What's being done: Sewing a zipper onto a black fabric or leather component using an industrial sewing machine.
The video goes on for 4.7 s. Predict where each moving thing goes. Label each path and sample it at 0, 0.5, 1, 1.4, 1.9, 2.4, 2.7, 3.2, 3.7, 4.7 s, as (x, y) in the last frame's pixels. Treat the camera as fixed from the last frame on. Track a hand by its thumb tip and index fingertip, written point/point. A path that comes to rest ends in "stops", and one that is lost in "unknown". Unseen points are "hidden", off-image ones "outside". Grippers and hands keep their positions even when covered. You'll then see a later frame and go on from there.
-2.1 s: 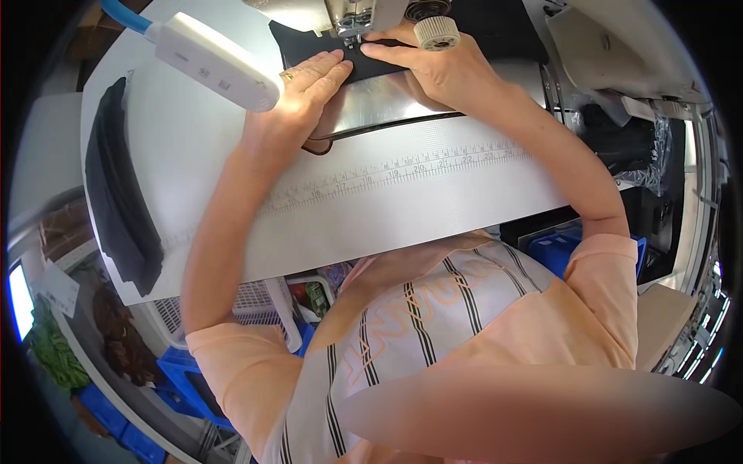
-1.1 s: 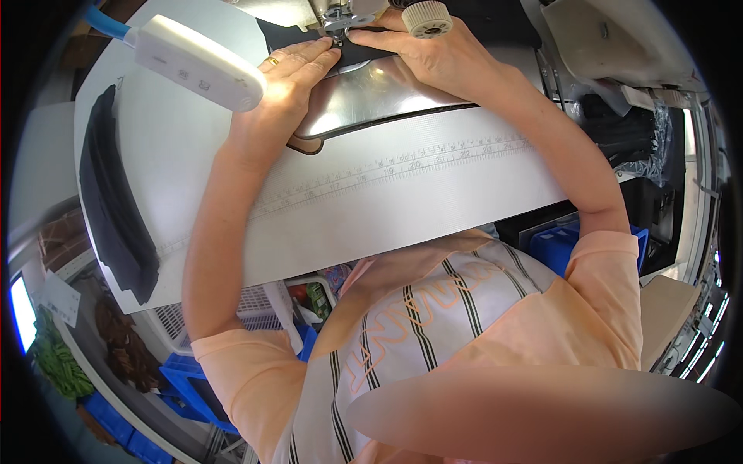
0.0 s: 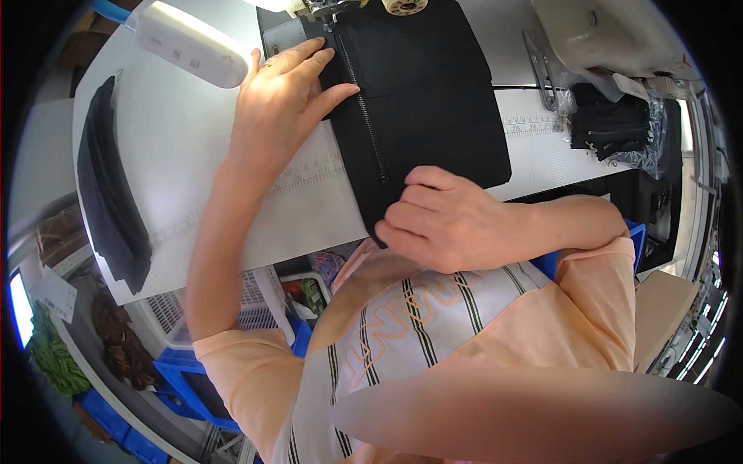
black fabric panel with zipper: (412, 116) (411, 136) (420, 133) (412, 126) (409, 128) (409, 109) (417, 105) (422, 99) (406, 108) (412, 105)
left hand: (350, 91)/(328, 53) (356, 90)/(335, 53) (362, 102)/(346, 59) (356, 90)/(341, 51) (352, 89)/(340, 52) (360, 220)/(356, 150) (385, 203)/(394, 163) (398, 149)/(371, 147) (366, 211)/(393, 170) (397, 229)/(375, 195)
right hand: (411, 240)/(408, 227) (384, 71)/(367, 49) (368, 84)/(369, 26) (374, 68)/(366, 22) (388, 45)/(346, 28) (461, 220)/(429, 178) (455, 183)/(457, 167) (436, 214)/(429, 162) (444, 185)/(437, 158) (420, 178)/(385, 160)

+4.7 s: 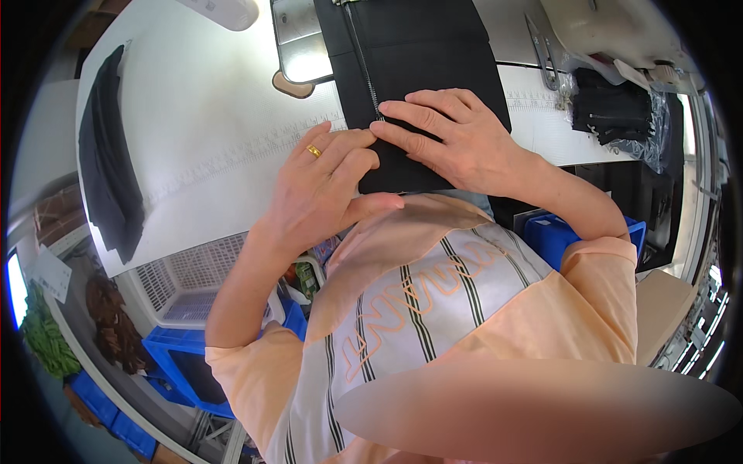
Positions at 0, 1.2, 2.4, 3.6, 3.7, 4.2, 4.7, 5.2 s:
black fabric panel with zipper: (412, 72) (406, 47) (384, 31) (387, 20) (386, 17) (400, 31) (414, 61) (411, 71)
left hand: (392, 197)/(371, 159) (340, 63)/(336, 36) (342, 50)/(339, 24) (338, 38)/(336, 16) (337, 34)/(335, 13) (298, 36)/(320, 14) (350, 58)/(335, 25) (354, 59)/(339, 25)
right hand: (418, 148)/(383, 126) (404, 118)/(375, 101) (415, 1)/(392, 2) (476, 26)/(474, 9) outside outside (502, 74)/(517, 79) (358, 11)/(367, 9)

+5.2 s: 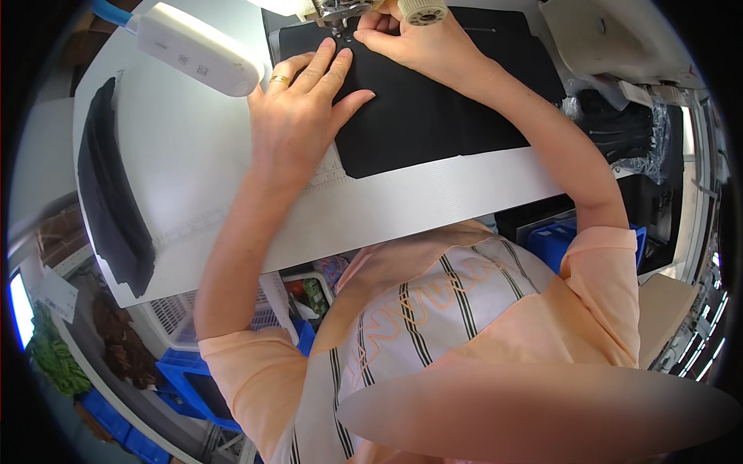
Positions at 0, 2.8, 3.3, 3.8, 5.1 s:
black fabric panel with zipper: (418, 102) (435, 76) stops

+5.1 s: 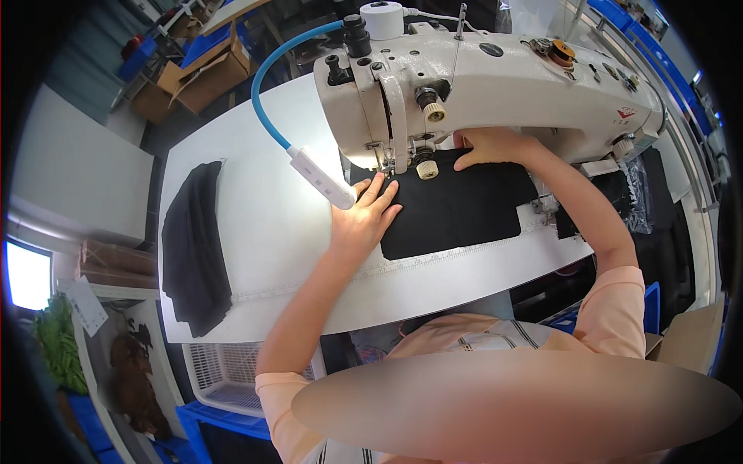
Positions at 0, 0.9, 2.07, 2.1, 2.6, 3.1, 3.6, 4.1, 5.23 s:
black fabric panel with zipper: (450, 203) (466, 326) (409, 282) (408, 281) (403, 280) (315, 323) outside outside hidden
black fabric panel with slot: hidden hidden hidden hidden hidden hidden hidden (199, 303) (278, 248)
left hand: (395, 207)/(393, 184) (445, 285)/(460, 261) (334, 241)/(336, 242) (332, 239)/(334, 241) (323, 237)/(324, 237) (282, 347)/(279, 339) outside (232, 239)/(211, 227) (299, 244)/(288, 228)
right hand: (453, 160)/(459, 141) (535, 228)/(544, 221) (504, 196)/(501, 175) (498, 205)/(495, 184) (450, 241)/(443, 210) (446, 202)/(435, 191) (456, 192)/(444, 178) (468, 202)/(459, 193) (650, 170)/(652, 165)

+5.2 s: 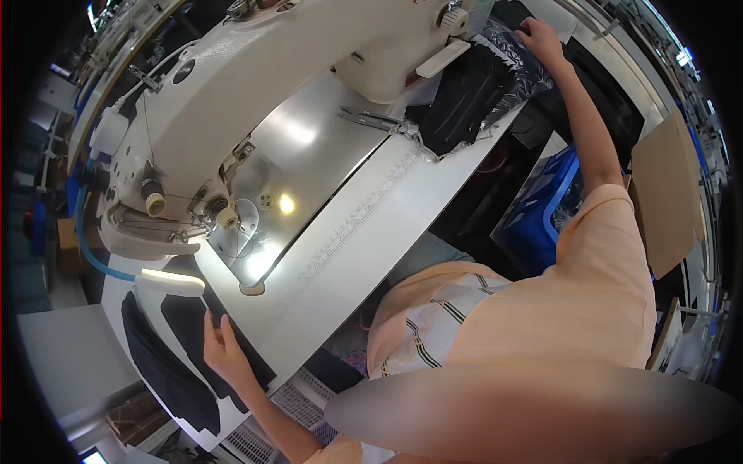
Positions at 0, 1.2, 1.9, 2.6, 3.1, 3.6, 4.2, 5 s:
rectangular black fabric piece: (511, 16) (316, 252) (302, 277) (305, 270) (331, 285) (310, 278) (328, 276) (321, 259)
black zipper: hidden hidden hidden hidden hidden (491, 103) (294, 300) (302, 280)
left hand: (222, 320)/(207, 313) (304, 309)/(296, 291) (276, 321)/(270, 309) (302, 339)/(288, 324) (299, 302)/(275, 291) (275, 277)/(262, 258) (280, 279)/(273, 257) (274, 272)/(273, 264)
right hand: (517, 25)/(518, 18) (337, 296)/(321, 290) (340, 236)/(343, 229) (368, 308)/(324, 272) (430, 226)/(424, 217) (496, 68)/(487, 54) (297, 274)/(279, 262) (293, 241)/(281, 246)

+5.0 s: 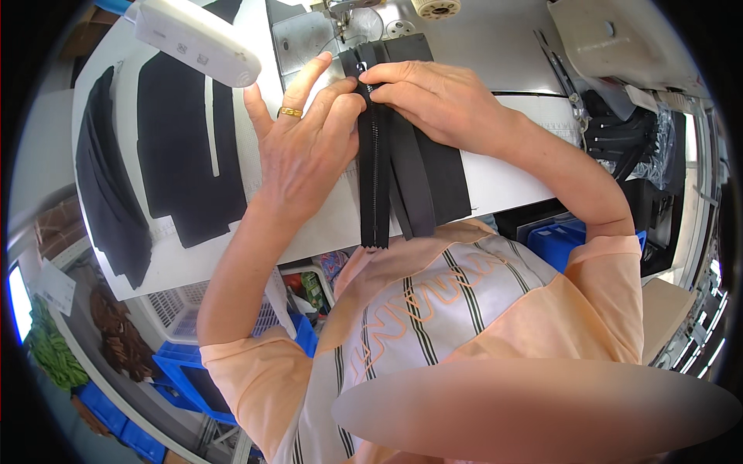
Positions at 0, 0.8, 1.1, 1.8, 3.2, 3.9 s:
rectangular black fabric piece: (418, 145) (416, 142) (418, 142) (414, 126) (418, 128) (425, 137)
black zipper: (374, 151) (375, 149) (375, 144) (371, 136) (387, 145) (389, 142)
left hand: (337, 117)/(351, 108) (351, 121)/(355, 104) (349, 119)/(356, 102) (342, 82)/(353, 64) (365, 119)/(355, 64) (370, 124)/(354, 70)
right hand: (396, 100)/(380, 94) (381, 99)/(373, 74) (383, 98)/(374, 72) (380, 237)/(363, 215) (415, 222)/(418, 205) (380, 85)/(372, 60)

